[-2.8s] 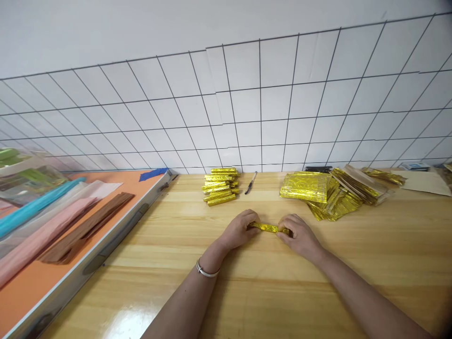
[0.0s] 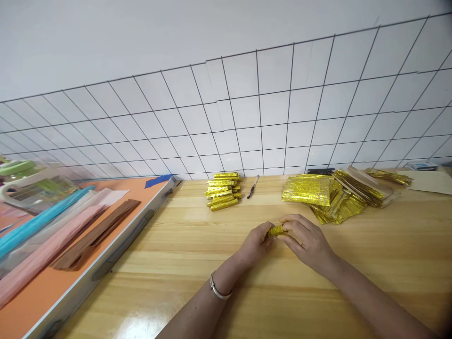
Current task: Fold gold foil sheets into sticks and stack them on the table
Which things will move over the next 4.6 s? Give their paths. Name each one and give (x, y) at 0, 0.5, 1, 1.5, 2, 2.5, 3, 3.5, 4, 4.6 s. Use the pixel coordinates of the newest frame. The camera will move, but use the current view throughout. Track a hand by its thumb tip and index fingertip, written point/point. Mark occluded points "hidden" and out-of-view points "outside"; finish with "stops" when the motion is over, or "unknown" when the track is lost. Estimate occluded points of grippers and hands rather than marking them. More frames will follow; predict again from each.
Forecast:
folded gold foil stick: (276, 231) (276, 230) (276, 224) (278, 227) (280, 228) (281, 231) (278, 230) (246, 209) (216, 209) (222, 207)
left hand: (274, 238)/(276, 237) (273, 238)/(276, 236) (267, 230)/(266, 222) (275, 232)/(272, 218) (276, 231)/(277, 227) (274, 231)/(276, 231) (278, 234)/(277, 222) (240, 206)/(239, 197) (211, 210)/(210, 204) (221, 213)/(223, 207)
right hand: (284, 235)/(283, 234) (281, 238)/(281, 220) (286, 228)/(285, 220) (279, 235)/(276, 230) (281, 234)/(278, 229) (280, 235)/(277, 229) (279, 236)/(276, 228) (282, 236)/(281, 217) (282, 236)/(279, 219) (281, 237)/(277, 224)

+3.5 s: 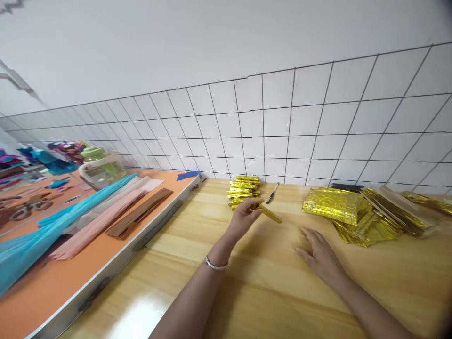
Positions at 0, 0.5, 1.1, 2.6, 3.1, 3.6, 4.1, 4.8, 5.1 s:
folded gold foil stick: (270, 214) (239, 210) (243, 208) (232, 207) (235, 210) stops
left hand: (262, 210)/(262, 201) (232, 210)/(231, 204) (240, 215)/(242, 208) (218, 204)/(218, 198) (223, 201)/(221, 198) (230, 212)/(231, 211) (232, 208)/(232, 213) (268, 226)/(267, 229) (270, 231)/(271, 231)
right hand: (299, 247)/(300, 228) (299, 248)/(298, 230) (299, 249)/(295, 234) (298, 248)/(293, 239) (298, 248)/(294, 239) (298, 249)/(294, 239) (310, 238)/(303, 231) (335, 226)/(335, 224) (340, 227)/(336, 225)

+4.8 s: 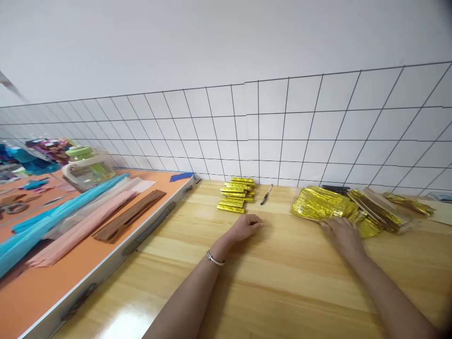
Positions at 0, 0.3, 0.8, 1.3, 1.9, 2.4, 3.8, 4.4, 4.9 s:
gold foil sheet with brown paper backing: (322, 202) (322, 203) (325, 197) (287, 236) (296, 249) (295, 258) (290, 242) (287, 244) (286, 241)
left hand: (262, 225)/(261, 229) (263, 230)/(265, 230) (262, 229)/(265, 228) (265, 237)/(258, 202) (270, 238)/(269, 208) (277, 268)/(287, 239) (271, 261)/(279, 250) (269, 242)/(266, 247) (272, 235)/(268, 235)
right hand: (324, 224)/(323, 222) (328, 225)/(324, 223) (340, 219)/(336, 214) (299, 243)/(298, 247) (306, 235)/(306, 229) (296, 244)/(291, 229) (307, 261)/(297, 255) (300, 249)/(297, 251) (299, 245)/(300, 244)

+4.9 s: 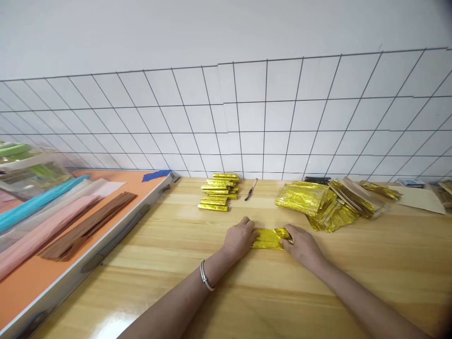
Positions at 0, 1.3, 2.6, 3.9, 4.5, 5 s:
gold foil sheet with brown paper backing: (269, 238) (280, 231) (282, 231) (277, 229) (271, 239) (271, 239)
left hand: (257, 231)/(253, 232) (263, 223)/(256, 210) (256, 220)/(256, 230) (253, 217)/(254, 224) (256, 229)/(254, 226) (267, 245)/(270, 240)
right hand: (283, 239)/(285, 238) (304, 223)/(300, 223) (302, 229)/(299, 218) (298, 224)/(295, 225) (292, 235)/(293, 235) (292, 233)/(292, 232)

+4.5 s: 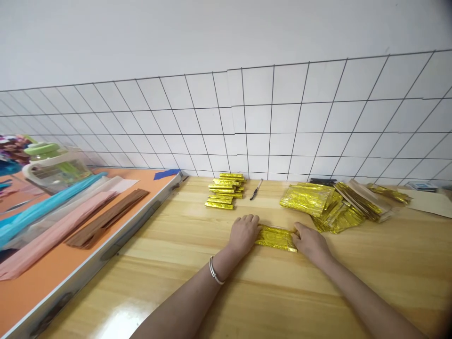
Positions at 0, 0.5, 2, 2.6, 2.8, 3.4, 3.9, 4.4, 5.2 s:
left hand: (261, 227)/(258, 225) (271, 243)/(274, 239) (257, 254)/(266, 241) (262, 258)/(269, 247) (262, 257)/(268, 247) (265, 250)/(264, 245) (261, 249)/(262, 252) (263, 250)/(265, 253) (253, 239)/(258, 237)
right hand: (296, 235)/(297, 235) (297, 233)/(297, 232) (273, 261)/(278, 233) (274, 261)/(276, 234) (277, 258)/(274, 240) (288, 249)/(278, 240) (281, 253)/(276, 242) (284, 248)/(278, 242) (292, 245)/(286, 247)

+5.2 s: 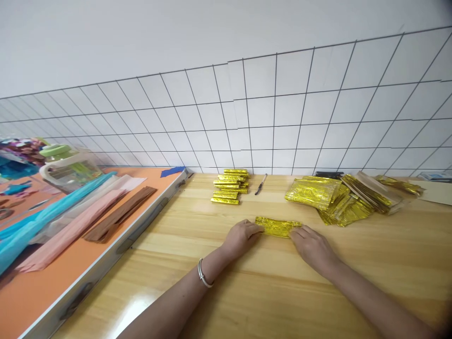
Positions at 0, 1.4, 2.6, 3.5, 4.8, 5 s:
gold foil sheet with brown paper backing: (278, 228) (279, 230) (281, 232) (279, 244) (279, 239) (279, 238)
left hand: (259, 233)/(264, 230) (272, 236)/(263, 231) (265, 229)/(265, 219) (256, 247)/(256, 250) (268, 260)/(276, 254) (280, 281)/(280, 252)
right hand: (299, 238)/(292, 240) (287, 237)/(291, 240) (300, 227)/(299, 228) (303, 255)/(303, 259) (299, 244)/(297, 241) (303, 247)/(294, 236)

